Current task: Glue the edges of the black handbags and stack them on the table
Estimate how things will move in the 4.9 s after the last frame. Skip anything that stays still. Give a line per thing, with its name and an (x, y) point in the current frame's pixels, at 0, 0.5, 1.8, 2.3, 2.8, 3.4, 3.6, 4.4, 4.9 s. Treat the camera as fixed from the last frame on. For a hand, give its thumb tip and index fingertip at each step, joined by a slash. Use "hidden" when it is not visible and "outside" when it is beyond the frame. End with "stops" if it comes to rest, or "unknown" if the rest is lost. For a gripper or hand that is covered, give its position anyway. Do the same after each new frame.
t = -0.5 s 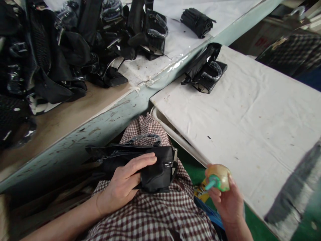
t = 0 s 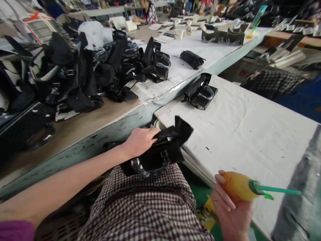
yellow glue bottle with green nozzle: (240, 186) (239, 166) hidden hidden (225, 162) (205, 160) (202, 157) (201, 165) (202, 173)
black crocodile-pattern handbag: (155, 150) (163, 141) hidden hidden (150, 152) (152, 154) (151, 154) (152, 156) (152, 157)
left hand: (158, 138)/(158, 139) (143, 125)/(144, 123) unknown
right hand: (243, 185)/(223, 173) (250, 171)/(223, 153) unknown

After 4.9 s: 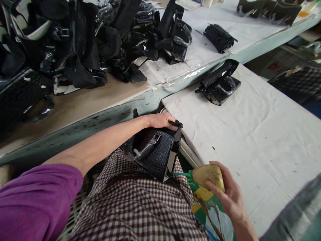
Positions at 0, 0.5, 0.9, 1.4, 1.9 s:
yellow glue bottle with green nozzle: (207, 177) (206, 178) (210, 172) (207, 174) (209, 168)
right hand: (206, 181)/(211, 165) (207, 182)/(211, 166) (208, 176)/(217, 163) (207, 178)/(213, 163) (208, 172)/(216, 158)

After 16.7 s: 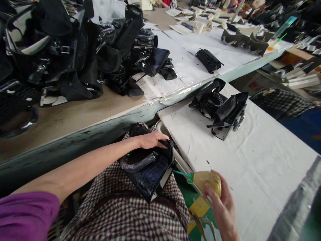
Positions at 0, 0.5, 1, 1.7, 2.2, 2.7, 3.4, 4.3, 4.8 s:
yellow glue bottle with green nozzle: (206, 182) (207, 180) (205, 184) (203, 190) (198, 202) (205, 185) (201, 191) (231, 199) (207, 201)
black crocodile-pattern handbag: (149, 169) (149, 168) (149, 168) (149, 168) (149, 167) (149, 166) (150, 167) (160, 155) (146, 165)
left hand: (168, 149)/(169, 148) (167, 148)/(169, 148) (168, 149)/(169, 149) (167, 150)/(170, 149) (168, 149)/(170, 148) (167, 149)/(170, 148) (168, 150)/(169, 149) (166, 143)/(173, 143) (153, 168)/(160, 167)
right hand: (207, 183)/(211, 173) (207, 180)/(212, 172) (206, 186)/(209, 174) (202, 193)/(208, 179) (198, 203)/(201, 186) (205, 187)/(212, 176) (201, 195)/(205, 180) (235, 202)/(230, 191) (209, 205)/(214, 190)

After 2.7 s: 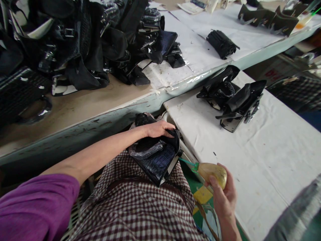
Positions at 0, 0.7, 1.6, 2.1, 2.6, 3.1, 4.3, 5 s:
yellow glue bottle with green nozzle: (212, 174) (207, 180) (238, 188) (213, 189) (208, 182) (205, 184) hidden (207, 180)
black crocodile-pattern handbag: (156, 154) (157, 155) (167, 143) (154, 152) (145, 160) (138, 172) (136, 174) (136, 174)
left hand: (174, 138)/(176, 138) (175, 140)/(176, 139) (173, 132)/(181, 132) (161, 155)/(167, 154) (152, 174)/(160, 173) (143, 184)/(157, 182) (142, 186)/(156, 184) (141, 186)/(155, 183)
right hand: (212, 175)/(219, 166) (208, 183)/(211, 169) (243, 191)/(238, 181) (215, 192)/(220, 179) (207, 187)/(216, 173) (205, 188)/(211, 173) unknown

